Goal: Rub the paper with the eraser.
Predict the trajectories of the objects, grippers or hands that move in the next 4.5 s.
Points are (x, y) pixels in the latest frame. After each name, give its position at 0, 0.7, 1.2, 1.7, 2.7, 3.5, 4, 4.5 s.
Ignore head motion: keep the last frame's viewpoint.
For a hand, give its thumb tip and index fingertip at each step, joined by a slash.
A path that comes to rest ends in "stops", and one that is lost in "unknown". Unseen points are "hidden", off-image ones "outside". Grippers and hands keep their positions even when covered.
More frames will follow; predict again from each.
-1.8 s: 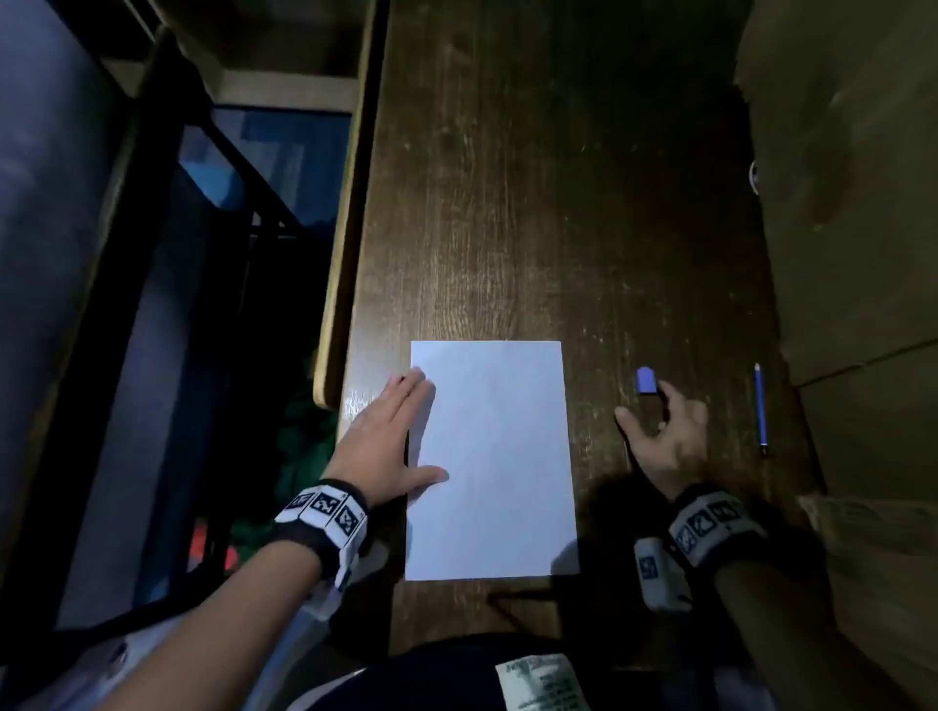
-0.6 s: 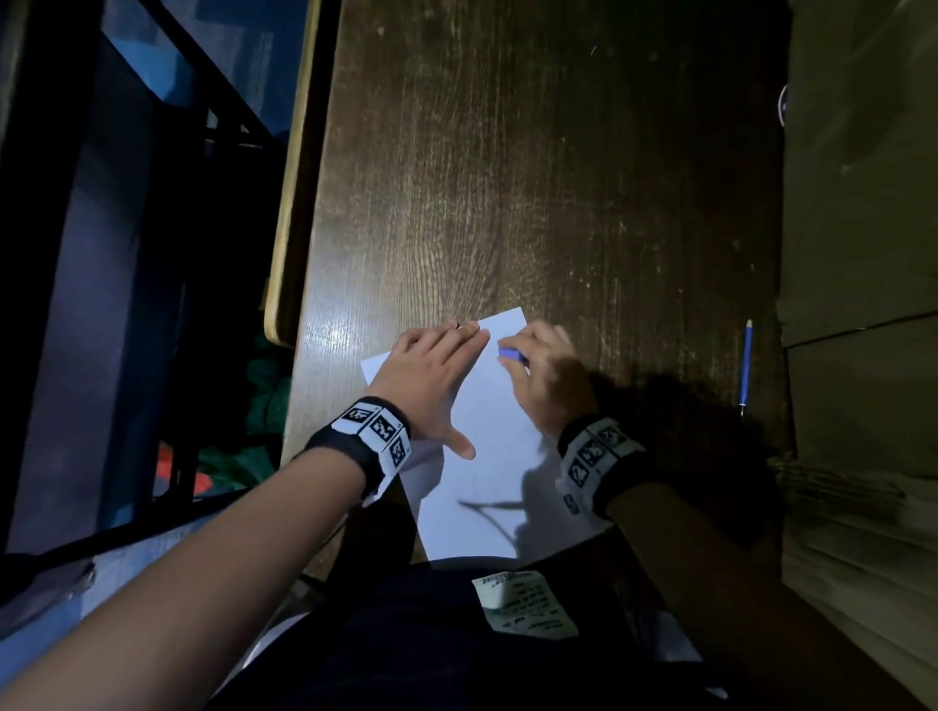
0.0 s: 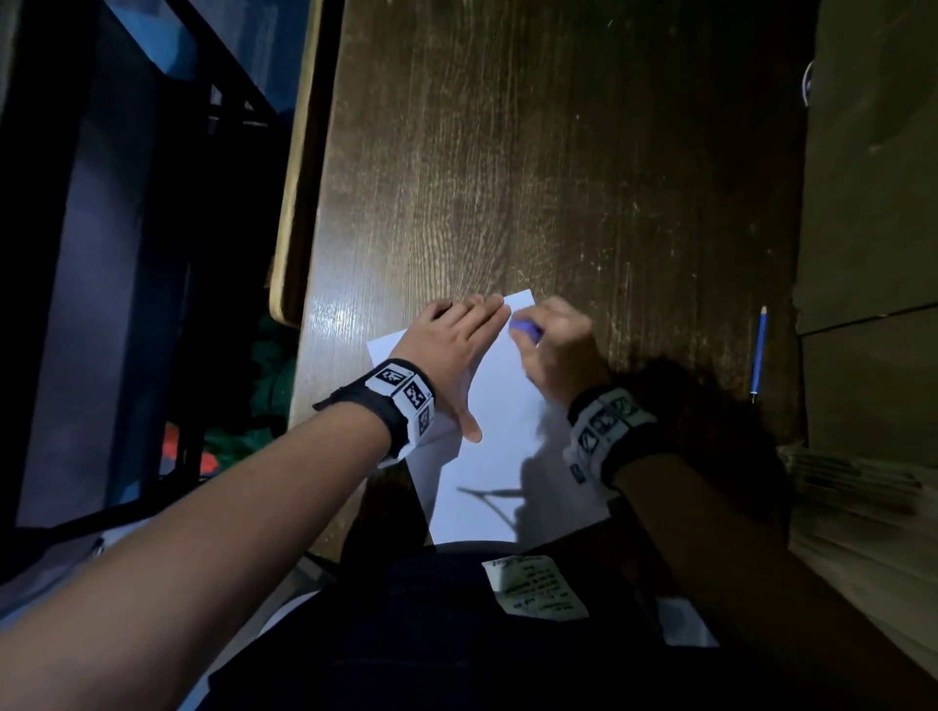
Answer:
small purple eraser: (525, 328) (523, 321) (493, 409) (520, 328) (493, 404) (512, 347) (511, 359) (498, 377)
right hand: (518, 332)/(518, 323) (514, 325)/(515, 316) (489, 411)/(487, 409) (511, 328)/(507, 320) (487, 410)/(489, 414) (504, 348)/(504, 344) (503, 364)/(505, 361) (493, 384)/(494, 386)

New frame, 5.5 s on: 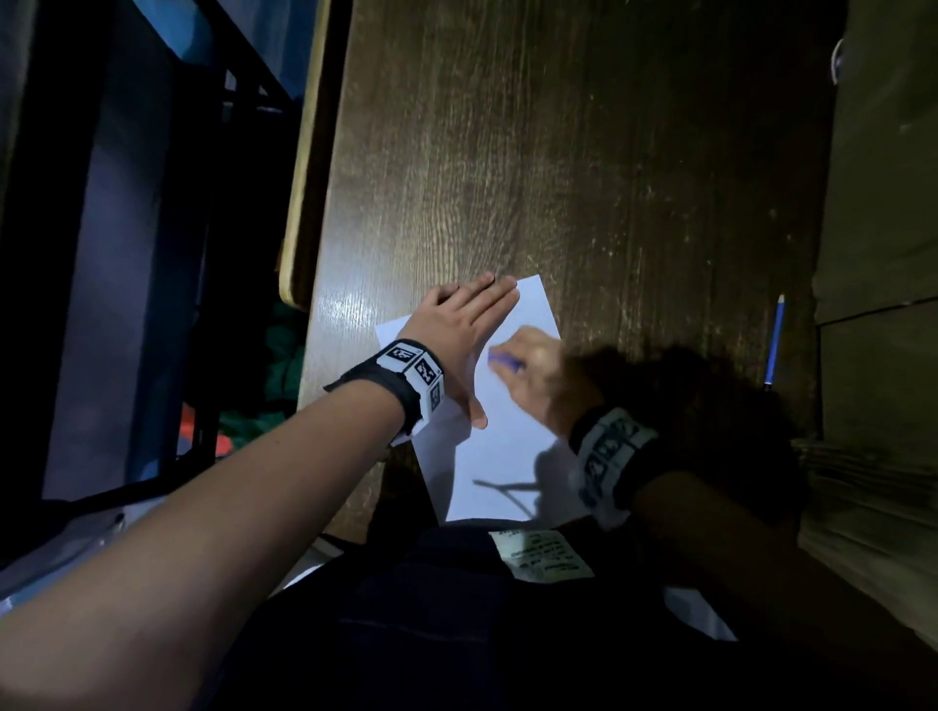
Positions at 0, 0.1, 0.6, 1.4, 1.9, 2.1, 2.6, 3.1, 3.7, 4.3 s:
white paper sheet: (497, 410) (497, 410) (495, 408) (496, 407) (496, 409) (497, 409) (502, 407) (506, 357) stops
small purple eraser: (504, 361) (529, 312) (499, 374) (523, 338) (531, 313) (500, 384) (515, 394) (526, 323) (479, 381) (491, 352)
left hand: (487, 429)/(509, 286) (487, 429)/(510, 287) (488, 427)/(509, 286) (487, 428)/(509, 286) (488, 429)/(510, 288) (486, 428)/(507, 287) (489, 421)/(503, 291) (463, 427)/(464, 308) (473, 425)/(478, 295) (475, 428)/(481, 296)
right hand: (498, 364)/(497, 360) (523, 313)/(522, 305) (491, 376)/(489, 371) (512, 340)/(513, 337) (522, 314)/(526, 309) (492, 389)/(493, 385) (504, 402)/(509, 388) (524, 330)/(527, 321) (477, 385)/(478, 386) (486, 356)/(485, 356)

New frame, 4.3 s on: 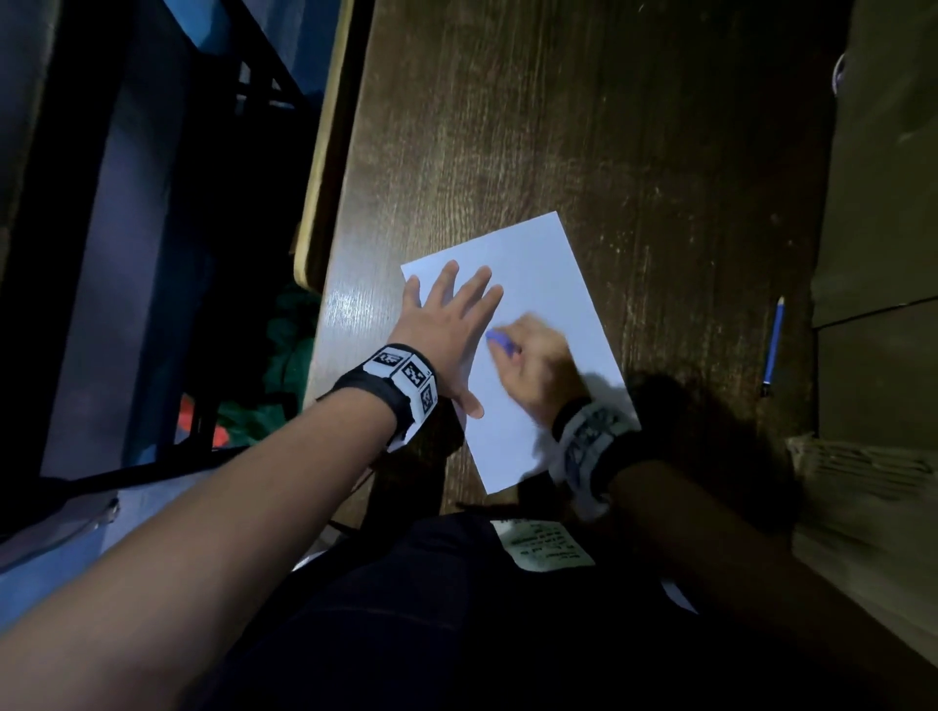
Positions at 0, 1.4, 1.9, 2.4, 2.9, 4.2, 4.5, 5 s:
small purple eraser: (500, 340) (513, 333) (509, 357) (527, 318) (506, 380) (499, 331) (530, 294) (499, 363)
right hand: (495, 343)/(494, 344) (510, 333)/(517, 343) (508, 356)/(520, 366) (527, 318)/(535, 334) (506, 381)/(515, 391) (493, 334)/(501, 349) (527, 292)/(537, 313) (497, 359)/(514, 374)

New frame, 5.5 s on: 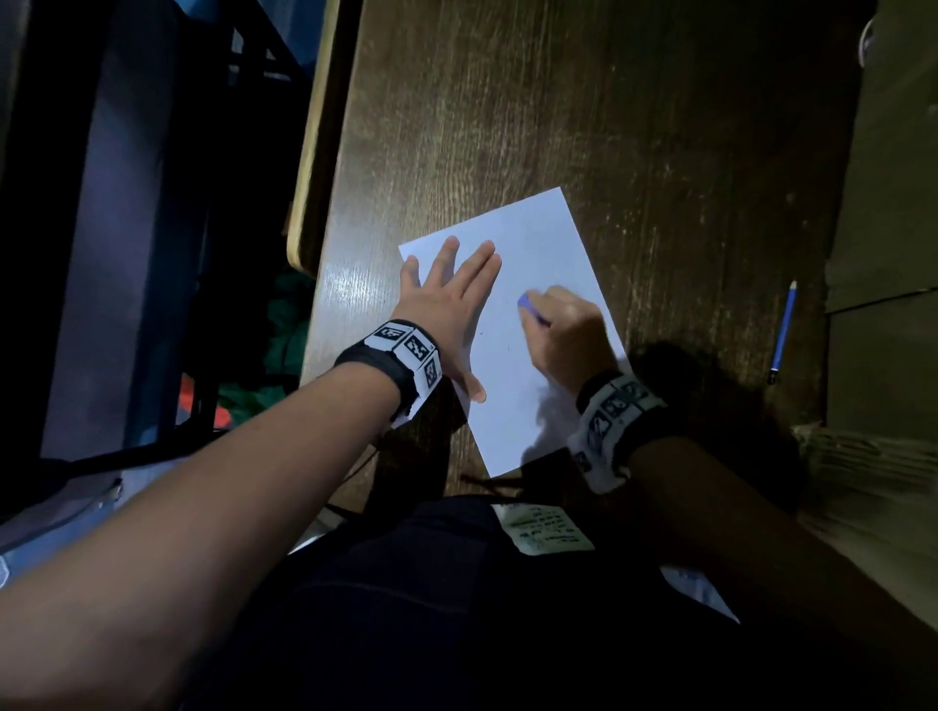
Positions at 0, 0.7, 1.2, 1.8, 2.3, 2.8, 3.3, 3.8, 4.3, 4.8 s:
white paper sheet: (520, 328) (554, 335) (565, 327) (562, 265) stops
small purple eraser: (529, 306) (566, 325) (562, 290) (528, 298) (499, 330) (487, 346) (496, 324) (484, 357) (493, 326) (500, 358)
left hand: (484, 402)/(489, 258) (457, 410)/(467, 327) (465, 358)/(472, 275) (458, 338)/(472, 293) (468, 330)/(499, 270) (461, 347)/(502, 268) stops
right hand: (532, 304)/(539, 323) (565, 331)/(566, 333) (563, 292)/(555, 292) (523, 298)/(519, 299) (497, 331)/(504, 339) (489, 346)/(502, 360) (501, 325)/(509, 342) (485, 349)/(506, 365) (496, 330)/(508, 348) (507, 355)/(527, 373)

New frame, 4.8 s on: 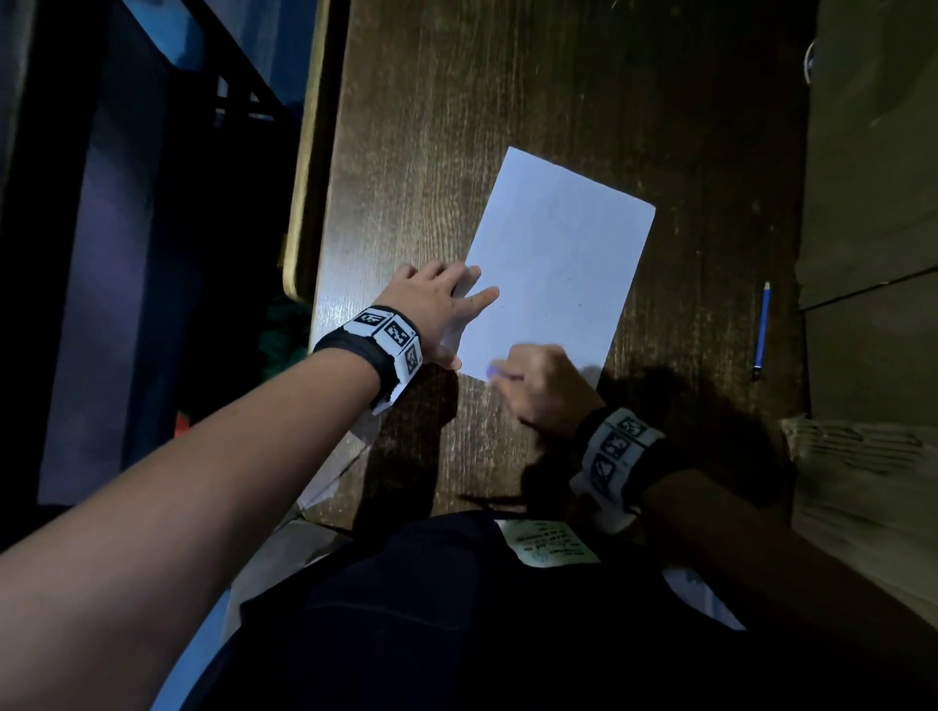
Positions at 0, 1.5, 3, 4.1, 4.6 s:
white paper sheet: (547, 281) (433, 299) (412, 318) stops
small purple eraser: (495, 372) (471, 334) (474, 344) (465, 388) (473, 370)
left hand: (456, 364)/(491, 284) (451, 393)/(441, 362) (461, 425)/(465, 300) stops
right hand: (502, 369)/(522, 385) (470, 335)/(460, 338) (473, 351)/(471, 348) (466, 394)/(465, 395) (473, 374)/(473, 376)

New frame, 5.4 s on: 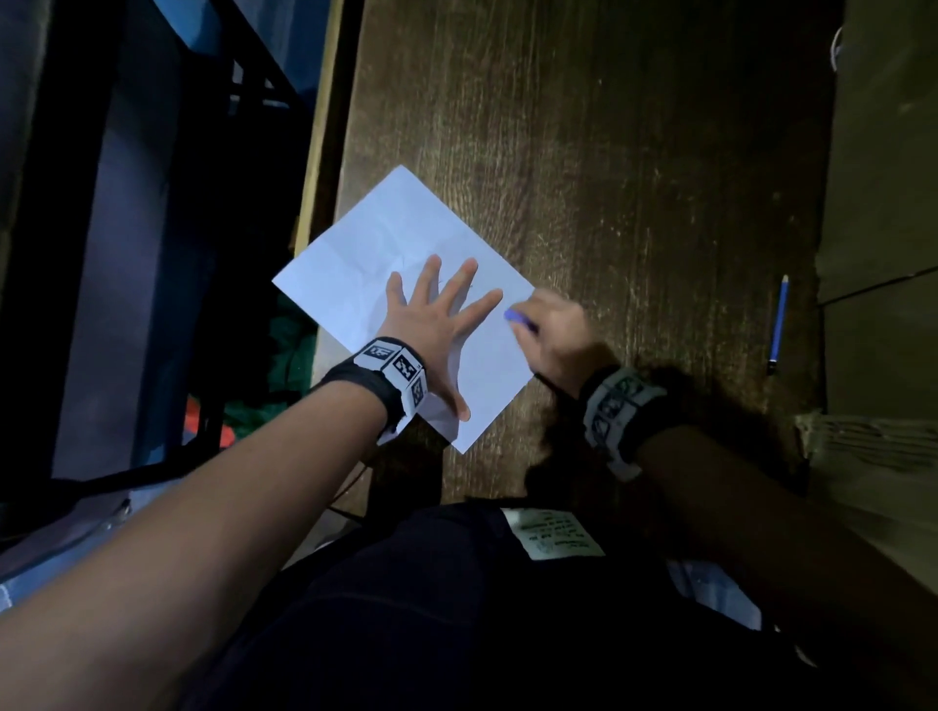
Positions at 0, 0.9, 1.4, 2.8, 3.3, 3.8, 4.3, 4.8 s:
white paper sheet: (424, 302) (425, 303) (423, 303) (474, 349) (491, 345) (503, 347) stops
small purple eraser: (517, 317) (495, 399) (511, 322) (594, 313) (531, 334) (541, 321) (459, 291) (445, 362)
left hand: (469, 421)/(495, 286) (471, 420)/(495, 285) (471, 421)/(497, 286) (441, 401)/(449, 338) (469, 409)/(463, 365) (444, 388)/(443, 294) (435, 389)/(451, 255) (434, 388)/(453, 250)
right hand: (518, 322)/(514, 321) (498, 405)/(495, 404) (512, 325)/(507, 322) (591, 316)/(591, 327) (531, 339)/(527, 337) (539, 324)/(538, 329) (460, 293)/(460, 296) (454, 367)/(459, 375)

